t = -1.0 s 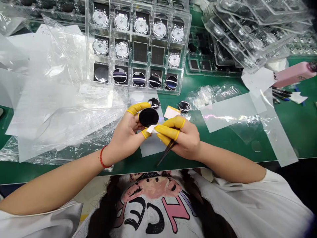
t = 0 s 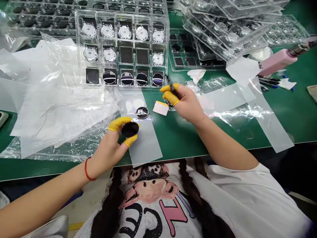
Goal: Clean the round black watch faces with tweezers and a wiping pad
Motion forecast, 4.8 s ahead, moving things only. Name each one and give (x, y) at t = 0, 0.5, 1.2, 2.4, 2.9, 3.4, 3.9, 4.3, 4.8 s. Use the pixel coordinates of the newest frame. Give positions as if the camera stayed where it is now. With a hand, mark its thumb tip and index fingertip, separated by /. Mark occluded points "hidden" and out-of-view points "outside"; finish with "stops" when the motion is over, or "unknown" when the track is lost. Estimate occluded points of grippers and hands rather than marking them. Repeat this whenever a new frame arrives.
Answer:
round black watch face: (130, 130) (131, 144) (120, 118) (134, 107) (134, 107) (139, 117) stops
round black watch face: (142, 112) (142, 114) (179, 86) stops
black tweezers: (172, 88) (137, 113) (203, 65) (147, 103) (166, 92) (159, 97) stops
left hand: (134, 137)/(129, 122) (132, 149)/(134, 138) (126, 128)/(121, 111) (131, 113)/(134, 101) (131, 114)/(134, 101) (136, 125)/(138, 108) stops
right hand: (161, 94)/(160, 91) (144, 120)/(140, 107) (185, 67)/(182, 64) (127, 112)/(137, 117) (148, 99)/(147, 102) (144, 101)/(148, 108) (146, 97)/(150, 107) stops

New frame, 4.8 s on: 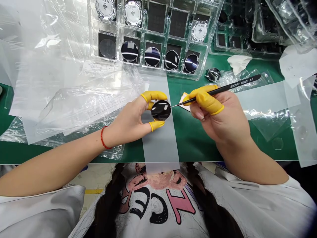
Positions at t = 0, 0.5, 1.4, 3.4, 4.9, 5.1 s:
round black watch face: (161, 110) (161, 111) (161, 112) (211, 116) stops
round black watch face: (200, 30) (200, 30) (200, 30) hidden (175, 105) (167, 111)
black tweezers: (216, 91) (216, 91) (211, 89) hidden (200, 91) (179, 102)
left hand: (160, 120)/(166, 100) (160, 120)/(165, 101) (160, 122)/(167, 102) (186, 155)/(203, 153) (171, 120)/(179, 92) (175, 124)/(174, 98)
right hand: (196, 90)/(189, 104) (195, 91)/(191, 105) (188, 91)/(186, 101) unknown

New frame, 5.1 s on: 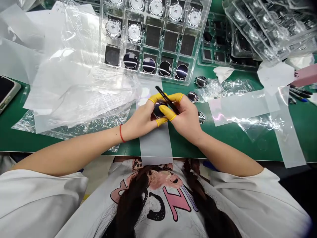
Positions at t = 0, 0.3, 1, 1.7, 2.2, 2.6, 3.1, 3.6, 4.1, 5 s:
round black watch face: (159, 109) (152, 103) (157, 107) (152, 101) (150, 98) (150, 98) (151, 98) (151, 98) (150, 98) (155, 102)
black tweezers: (168, 101) (184, 94) (256, 59) (189, 100) (185, 101) (185, 102) (184, 101) (184, 101) (186, 100) (212, 95)
left hand: (166, 121)/(166, 98) (162, 115)/(159, 95) (161, 121)/(159, 100) (151, 111)/(156, 96) (150, 109)/(153, 93) (149, 109)/(152, 92) (151, 109)/(152, 92) (149, 108)/(152, 93) (149, 108)/(151, 93) (156, 112)/(157, 95)
right hand: (160, 106)/(164, 102) (177, 108)/(173, 112) (224, 71)/(207, 77) (169, 107)/(173, 105) (168, 107)/(170, 104) (168, 107)/(169, 105) (163, 107)/(168, 106) (163, 105)/(168, 106) (163, 106)/(169, 105) (194, 96)/(189, 101)

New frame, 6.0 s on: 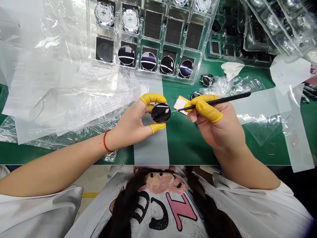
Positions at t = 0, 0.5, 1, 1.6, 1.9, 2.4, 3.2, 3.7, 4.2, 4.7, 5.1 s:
round black watch face: (161, 113) (161, 114) (162, 114) (190, 125) stops
round black watch face: (130, 20) (130, 20) (130, 20) (130, 20) (134, 20) (144, 51) (165, 111) (155, 105) (163, 114) stops
black tweezers: (213, 102) (212, 101) (254, 91) (265, 93) (246, 105) (206, 112) (191, 136) (236, 86) (209, 108) (168, 142) (167, 141)
small white wiping cloth: (232, 69) (232, 69) (232, 69) (232, 69) (232, 69) (232, 69) (232, 69) (232, 69) (202, 91) (166, 117) (165, 113)
left hand: (161, 123)/(164, 103) (161, 124)/(165, 104) (164, 125)/(167, 106) (161, 57)/(168, 51) (128, 23)/(131, 18) (177, 117)/(181, 119) (171, 124)/(166, 101) (166, 118)/(159, 94) (168, 125)/(165, 105) (168, 127)/(166, 103) (166, 129)/(167, 106)
right hand: (196, 100)/(190, 106) (196, 100)/(190, 103) (230, 80)/(219, 86) (241, 77)/(237, 67) (232, 88)/(210, 94) (177, 119)/(176, 108) (173, 125)/(171, 126) (222, 82)/(236, 81) unknown

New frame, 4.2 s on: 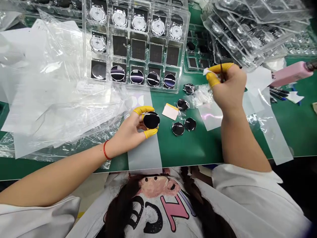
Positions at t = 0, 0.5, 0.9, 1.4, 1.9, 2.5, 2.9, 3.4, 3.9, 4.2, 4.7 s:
round black watch face: (151, 120) (150, 120) (149, 120) (152, 123) (147, 117) (147, 115) (131, 106) (136, 100) stops
black tweezers: (192, 113) (157, 145) (157, 144) (171, 128) (166, 143) (163, 138) (238, 81) (172, 97) (170, 94) stops
small white wiping cloth: (186, 98) (155, 123) (154, 120) (161, 110) (158, 124) (157, 119) (208, 75) (199, 80) stops
left hand: (157, 130)/(153, 113) (156, 132)/(154, 111) (155, 133)/(155, 114) (158, 134)/(157, 113) (154, 128)/(151, 108) (155, 127)/(148, 108) (138, 117)/(132, 100) (137, 110)/(135, 94) (137, 109)/(139, 93) stops

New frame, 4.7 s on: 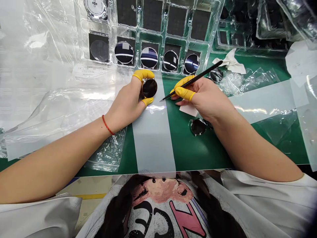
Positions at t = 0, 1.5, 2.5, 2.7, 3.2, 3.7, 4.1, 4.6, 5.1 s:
round black watch face: (150, 88) (169, 111) (168, 113) (169, 114) (168, 114) (169, 116) (172, 119) (179, 96) (177, 99)
black tweezers: (192, 81) (229, 93) (221, 90) (221, 89) (219, 90) (217, 90) (305, 65) outside (302, 61)
left hand: (150, 101)/(150, 79) (170, 122)/(169, 94) (169, 123)/(170, 98) (169, 124)/(169, 99) (171, 125)/(170, 100) (170, 126)/(170, 101) (169, 128)/(173, 106) (175, 102)/(178, 79) (97, 21)/(98, 1)
right hand: (169, 91)/(172, 92) (219, 88)/(207, 98) (214, 84)/(204, 94) (213, 84)/(204, 94) (211, 82)/(200, 96) (208, 84)/(200, 94) (268, 55)/(259, 62) outside/(286, 47) (293, 46)/(281, 52)

